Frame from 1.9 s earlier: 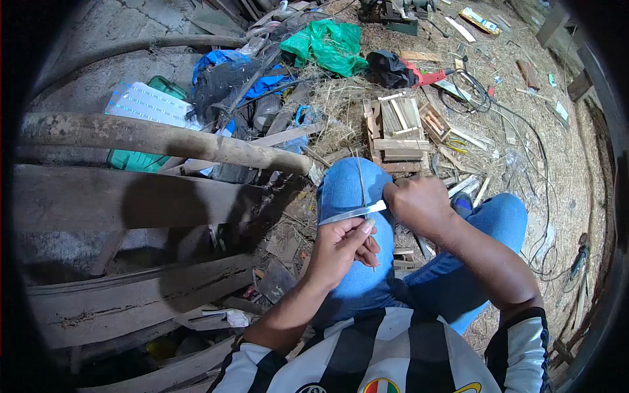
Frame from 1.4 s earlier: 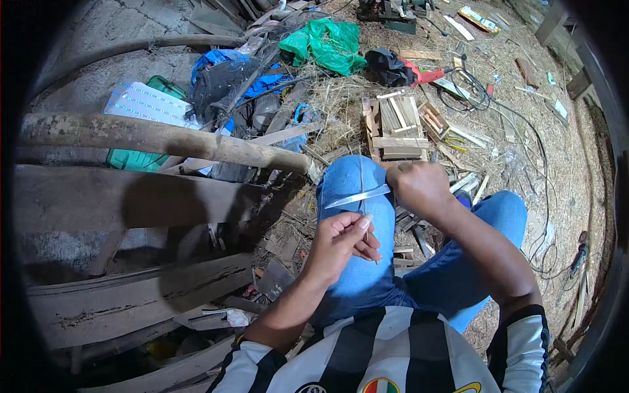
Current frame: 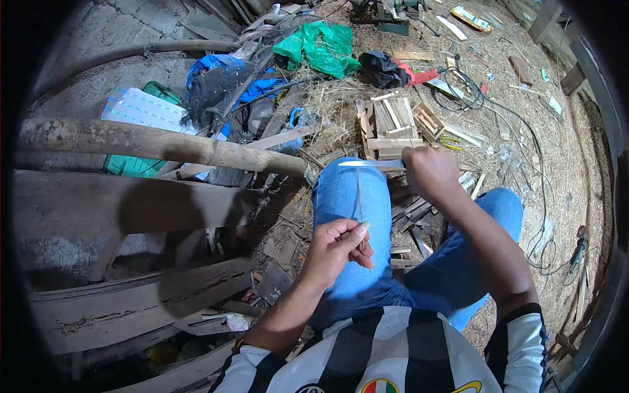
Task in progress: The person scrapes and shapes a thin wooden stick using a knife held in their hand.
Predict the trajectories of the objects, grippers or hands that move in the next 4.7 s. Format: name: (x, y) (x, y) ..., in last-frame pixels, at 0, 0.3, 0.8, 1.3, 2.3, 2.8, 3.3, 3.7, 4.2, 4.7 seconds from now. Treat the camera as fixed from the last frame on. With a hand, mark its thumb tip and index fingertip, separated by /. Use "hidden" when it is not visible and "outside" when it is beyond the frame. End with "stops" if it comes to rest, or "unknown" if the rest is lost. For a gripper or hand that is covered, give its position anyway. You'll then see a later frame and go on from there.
metal-bladed knife: (376, 164) (353, 205) (359, 192) (357, 207) (373, 170) (354, 221) (364, 182) (354, 195) (352, 200) (351, 199)
right hand: (408, 167)/(410, 167) (390, 196)/(394, 194) (394, 187)/(396, 183) (392, 194)/(396, 192) (405, 172)/(408, 173) (388, 209)/(392, 207) (397, 182)/(401, 182) (392, 191)/(395, 189) stops

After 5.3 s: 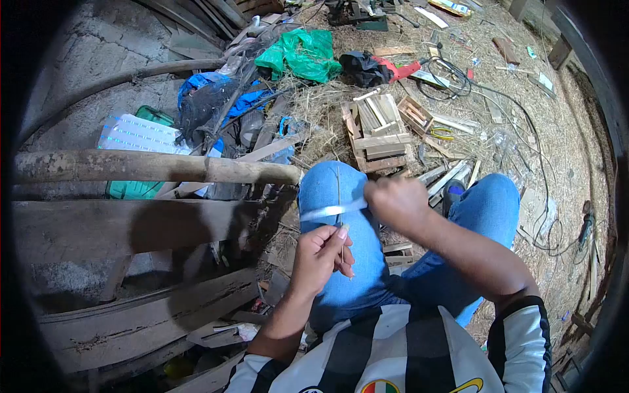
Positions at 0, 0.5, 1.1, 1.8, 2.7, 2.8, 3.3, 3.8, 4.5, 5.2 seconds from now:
metal-bladed knife: (338, 209) (341, 196) (345, 169) (337, 190) (340, 184) (347, 170) (340, 192) (350, 168) (344, 175) (343, 177)
left hand: (344, 229)/(349, 244) (338, 229)/(344, 246) (334, 238)/(341, 256) (334, 225)/(340, 243) (337, 226)/(338, 248) (337, 229)/(338, 250) (343, 231)/(341, 251) stops
right hand: (375, 199)/(380, 197) (376, 194)/(378, 193) (385, 174)/(387, 174) (376, 182)/(380, 181) (378, 181)/(380, 181) (384, 176)/(388, 176) (378, 190)/(379, 188) (389, 176)/(392, 177) (382, 181)/(384, 181) (382, 181)/(384, 182)

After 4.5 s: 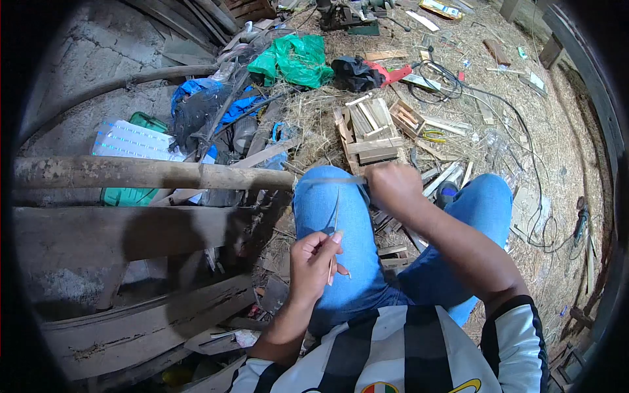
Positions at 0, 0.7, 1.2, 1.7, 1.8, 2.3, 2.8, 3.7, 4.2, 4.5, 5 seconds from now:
metal-bladed knife: (338, 180) (337, 181) (336, 196) (334, 208) (335, 207) (333, 219) (331, 216) (336, 209) (340, 192) (328, 223) (333, 207)
thin wooden stick: (335, 230) (335, 227) (335, 227) (337, 223) (338, 226) (333, 219) (333, 220) (338, 223) (339, 224) (332, 218) (332, 217)
left hand: (338, 234)/(337, 254) (335, 232)/(339, 253) (337, 232)/(345, 245) (339, 240)/(346, 245) (340, 243)/(347, 248) (335, 234)/(345, 242) (329, 233)/(342, 243) (339, 235)/(349, 244) (336, 239)/(345, 248) (327, 237)/(339, 245) (325, 235)/(333, 240)
right hand: (375, 185)/(377, 185) (376, 184)/(378, 186) (374, 195)/(375, 193) (372, 203)/(374, 200) (373, 202)/(376, 199) (372, 206)/(376, 208) (368, 208)/(372, 206) (371, 207)/(375, 206) (378, 191)/(381, 191) (365, 215)/(370, 212) (369, 200)/(374, 199)

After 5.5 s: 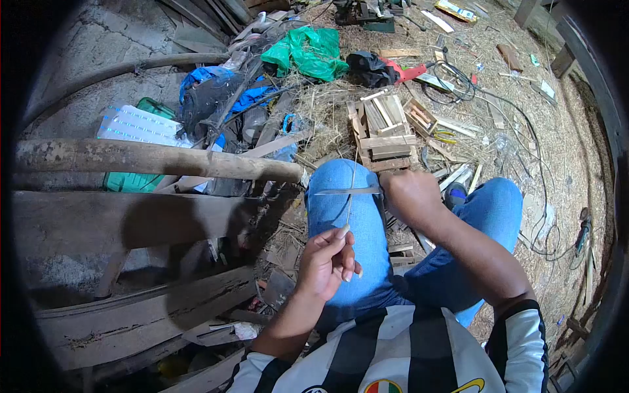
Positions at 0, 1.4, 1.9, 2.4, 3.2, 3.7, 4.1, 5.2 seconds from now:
metal-bladed knife: (352, 192) (356, 174) (347, 185) (348, 186) (355, 198) (346, 210) (354, 198) (353, 206)
left hand: (340, 234)/(349, 241) (342, 239)/(351, 247) (339, 239)/(350, 250) (347, 242)/(358, 251) (356, 230)/(361, 240) stops
right hand: (392, 191)/(393, 191) (394, 179)/(396, 182) (389, 187)/(391, 186) (391, 191)/(391, 189) (391, 195)/(394, 194) (381, 199)/(385, 196) (389, 191)/(392, 190) (391, 196)/(394, 194)

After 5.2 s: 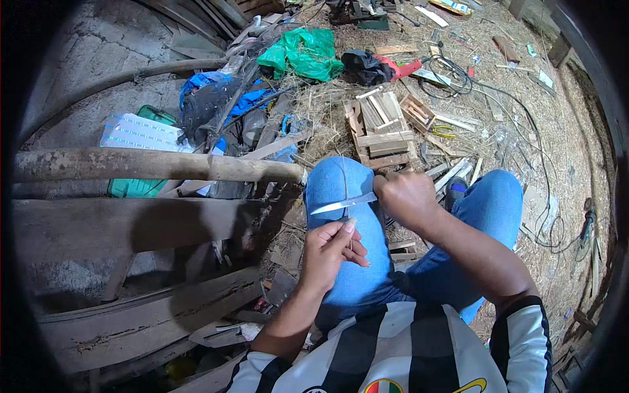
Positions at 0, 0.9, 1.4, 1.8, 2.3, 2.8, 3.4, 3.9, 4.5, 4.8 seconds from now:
metal-bladed knife: (348, 202) (351, 184) (349, 183) (343, 194) (351, 176) (342, 218) (347, 188) (350, 177) (341, 195) (351, 168)
left hand: (351, 224)/(359, 238) (348, 227)/(356, 245) (342, 232)/(350, 250) (342, 231)/(348, 250) (341, 231)/(348, 249) (351, 227)/(354, 242) (352, 230)/(353, 245) (349, 234)/(350, 248) (345, 232)/(348, 250) (345, 234)/(347, 252)
right hand: (386, 192)/(388, 189) (388, 180)/(390, 179) (388, 180)/(390, 181) (387, 183)/(389, 183) (388, 178)/(392, 178) (381, 201)/(385, 201) (383, 188)/(389, 186) (388, 179)/(391, 179) (380, 187)/(384, 186) (391, 175)/(392, 174)

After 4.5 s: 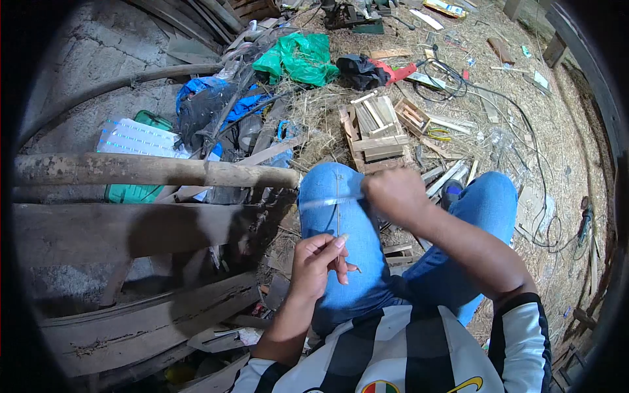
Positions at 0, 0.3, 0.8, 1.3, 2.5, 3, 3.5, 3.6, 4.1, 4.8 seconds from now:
metal-bladed knife: (336, 200) (345, 173) (359, 160) (336, 215) (337, 221) (337, 224) (335, 226) (340, 198) (344, 187) (331, 215)
thin wooden stick: (338, 222) (337, 223) (333, 218) (336, 211) (335, 211) (337, 212) (336, 214) (338, 216) (338, 215) (329, 209)
left hand: (340, 237)/(343, 255) (340, 240)/(342, 257) (334, 236)/(346, 251) (340, 233)/(349, 246) (338, 232)/(347, 244) (342, 234)/(353, 240) (338, 234)/(350, 240) (338, 234)/(350, 242) (339, 235)/(350, 243) (329, 232)/(343, 237)
right hand: (375, 192)/(379, 191) (385, 180)/(386, 179) (395, 174)/(397, 175) (377, 204)/(382, 203) (378, 208)/(382, 206) (374, 211)/(380, 209) (373, 212)/(376, 211) (380, 194)/(383, 194) (381, 188)/(386, 189) (374, 224)/(353, 210)

